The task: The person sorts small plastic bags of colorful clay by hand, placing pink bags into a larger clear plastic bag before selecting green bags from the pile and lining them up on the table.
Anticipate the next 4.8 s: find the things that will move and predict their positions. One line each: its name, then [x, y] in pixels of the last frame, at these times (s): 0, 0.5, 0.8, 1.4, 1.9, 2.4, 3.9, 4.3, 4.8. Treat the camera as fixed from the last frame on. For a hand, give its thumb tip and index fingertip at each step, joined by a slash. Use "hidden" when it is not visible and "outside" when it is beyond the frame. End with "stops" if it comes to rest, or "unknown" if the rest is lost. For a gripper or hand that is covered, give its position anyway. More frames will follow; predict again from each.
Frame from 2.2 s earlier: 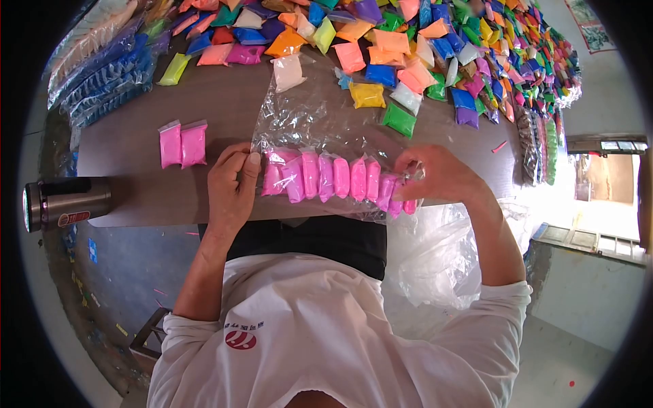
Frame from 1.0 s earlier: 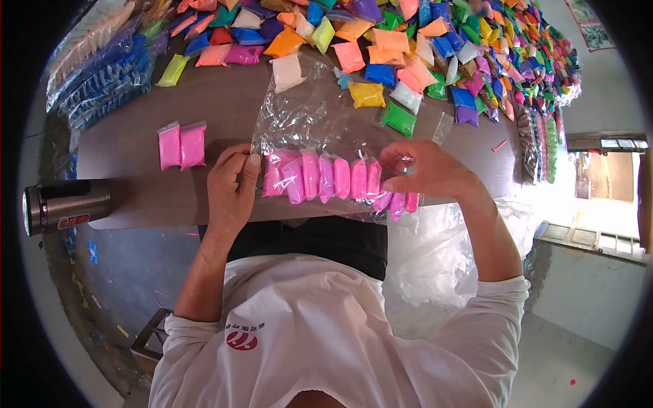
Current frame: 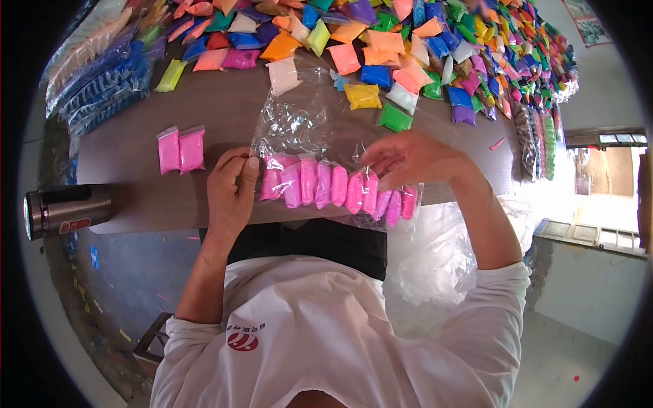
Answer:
large clear plastic bag of pink clay packets: [335, 169] [334, 173] [337, 174] [329, 168] [329, 170] [328, 173] [310, 174] [303, 175] [304, 179]
left hand: [256, 159]/[253, 164] [255, 160]/[252, 166] [256, 159]/[254, 162] [242, 154]/[244, 158] stops
right hand: [378, 186]/[365, 164] [389, 187]/[392, 170] [409, 200]/[423, 192] [404, 192]/[409, 181] [394, 196]/[387, 185] [378, 195]/[368, 184] [292, 176]/[285, 153] [269, 164]/[263, 148] [276, 166]/[263, 160]

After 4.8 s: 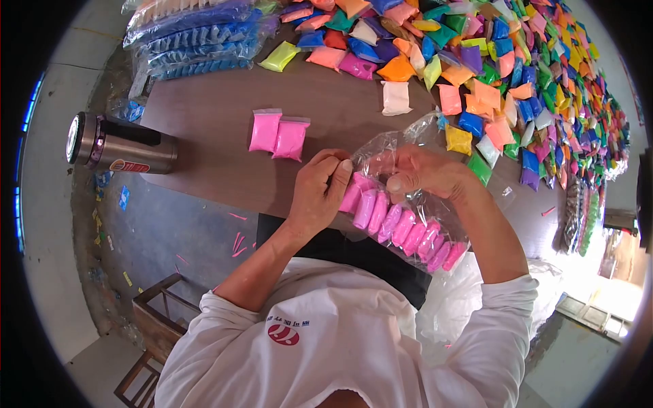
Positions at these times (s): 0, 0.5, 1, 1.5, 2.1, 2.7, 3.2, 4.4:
large clear plastic bag of pink clay packets: [404, 204] [408, 207] [410, 209] [407, 213] [400, 220] [410, 208] [405, 211] [400, 219]
small pink clay packet: [291, 139] [291, 139] [291, 139] [291, 139] [291, 139] [340, 82] [398, 170] [364, 177]
right hand: [390, 186]/[365, 173] [388, 180]/[370, 172] [385, 174]/[369, 172] [391, 183]/[371, 176] [304, 127]/[319, 110] [358, 76]/[361, 60] [409, 156]/[412, 156] [381, 165]/[380, 163]

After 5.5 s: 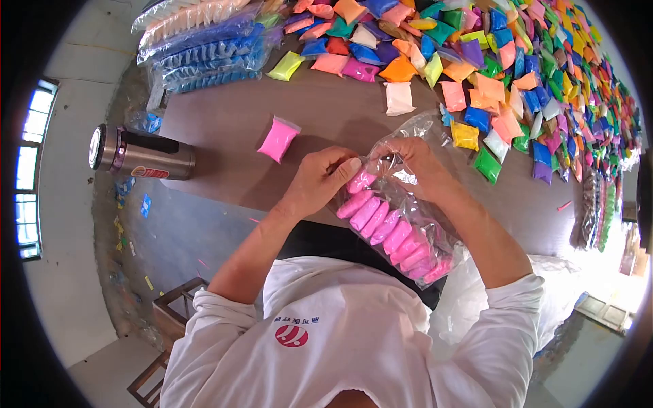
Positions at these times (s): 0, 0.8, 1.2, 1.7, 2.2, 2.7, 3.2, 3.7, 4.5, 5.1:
large clear plastic bag of pink clay packets: [403, 216] [401, 172] [394, 180] [390, 183] [398, 185] [394, 192] [406, 195] stops
small pink clay packet: [362, 178] [348, 138] [342, 158] [332, 176] [341, 177] stops
small pink clay packet: [279, 139] [279, 139] [279, 139] [279, 139] [279, 139] [271, 146] [419, 73] [451, 160] [472, 219] [428, 197]
left hand: [358, 161]/[357, 162] [325, 123]/[327, 145] [326, 133]/[333, 143] [329, 139]/[335, 148] [334, 143]/[336, 151] stops
right hand: [377, 172]/[375, 161] [358, 120]/[357, 117] [356, 146]/[356, 143] [356, 151]/[346, 149] [359, 73]/[348, 67] [274, 148]/[283, 126] [419, 65]/[421, 44] [458, 150]/[459, 148] [471, 204]/[476, 205] [429, 180]/[438, 189]

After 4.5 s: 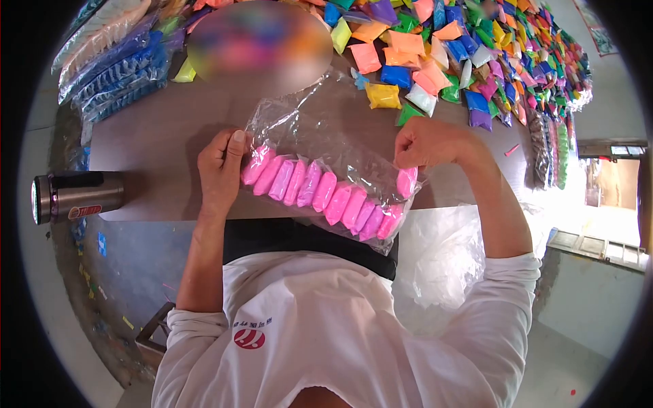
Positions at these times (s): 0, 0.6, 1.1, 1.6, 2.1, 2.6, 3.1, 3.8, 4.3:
large clear plastic bag of pink clay packets: [331, 171] [326, 174] [318, 181] [314, 176] [304, 163] [329, 163] [329, 163] [320, 158] [318, 161]
small pink clay packet: [256, 164] [257, 165] [256, 167] [250, 160] [237, 148] [255, 164] [257, 159] [258, 157] [257, 163]
small pink clay packet: [406, 181] [350, 167] [339, 181] [330, 162] [320, 136] [341, 132] [326, 125] [286, 118] [279, 138]
left hand: [241, 132]/[246, 141] [241, 133]/[247, 139] [243, 133]/[249, 142] [226, 126]/[237, 139] [191, 119]/[204, 126] [253, 192]/[264, 204] [232, 187]/[239, 192] [241, 152]/[235, 156] [237, 143]/[235, 157]
right hand: [401, 165]/[407, 165] [347, 148]/[360, 156] [331, 162]/[344, 168] [322, 142]/[336, 150] [314, 116]/[324, 126] [339, 116]/[346, 122] [326, 105]/[332, 114] [285, 107]/[307, 115] [280, 126]/[294, 127]

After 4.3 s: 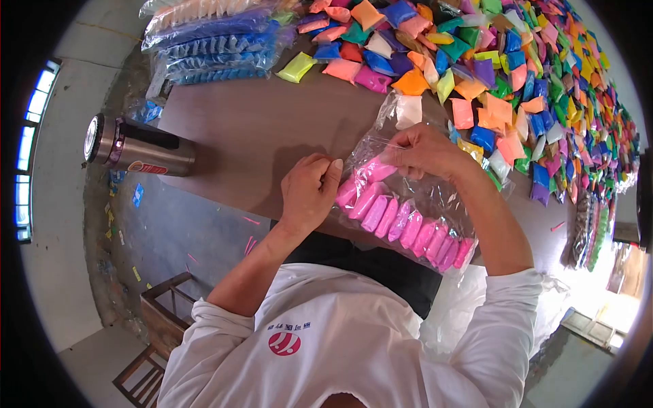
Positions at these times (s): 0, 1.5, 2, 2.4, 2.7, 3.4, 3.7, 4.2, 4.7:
large clear plastic bag of pink clay packets: [408, 202] [394, 205] [397, 208] [388, 204] [392, 208] [390, 207] [391, 209] [393, 214] [390, 216]
small pink clay packet: [352, 187] [340, 203] [350, 198] [332, 199] [334, 202] [333, 199] [336, 201] [336, 203] [331, 198]
left hand: [340, 162]/[330, 173] [336, 174]/[330, 180] [332, 169]/[329, 176] [326, 168]/[327, 175] [330, 168]/[328, 176] [327, 167]/[324, 178] [327, 168]/[324, 180] [329, 170]/[326, 179] [324, 164]/[323, 177]
right hand: [383, 159]/[393, 163] [351, 201]/[363, 191] [366, 188]/[369, 171] [349, 190]/[342, 175] [350, 189]/[356, 195] [356, 188]/[352, 182] [375, 191]/[374, 183] [371, 219]/[363, 208] [368, 209]/[370, 204]

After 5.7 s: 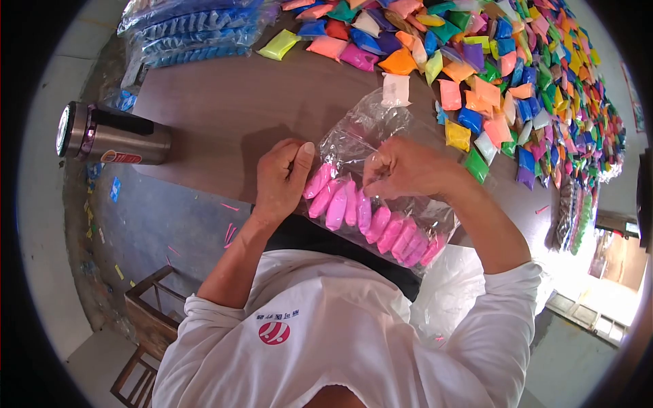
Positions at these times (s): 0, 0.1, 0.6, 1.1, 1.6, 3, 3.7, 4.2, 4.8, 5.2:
large clear plastic bag of pink clay packets: [380, 199] [379, 200] [378, 203] [379, 202] [379, 204] [375, 211] [364, 180] [355, 197] [348, 150] [346, 155]
small pink clay packet: [318, 181] [319, 180] [318, 181] [320, 181] [319, 181] [322, 188] [308, 147] [303, 164] [296, 111] [291, 107]
small pink clay packet: hidden hidden [400, 155] [399, 161] [394, 186] [372, 211] [360, 164] [352, 197] [347, 143] [347, 143]
left hand: [311, 148]/[306, 160] [310, 145]/[306, 159] [311, 144]/[308, 157] [310, 144]/[308, 158] [312, 146]/[308, 158] [322, 157]/[316, 165] [289, 109]/[295, 120] [288, 126]/[291, 135] [257, 74]/[268, 91] [260, 143]/[264, 171]
right hand: [372, 199]/[373, 194] [371, 206]/[369, 196] [370, 214]/[362, 198] [411, 161]/[417, 150] [408, 190]/[406, 176] [374, 201]/[374, 188] [360, 147]/[362, 143] [361, 183]/[366, 178] [349, 124]/[356, 125] [357, 126]/[357, 124]

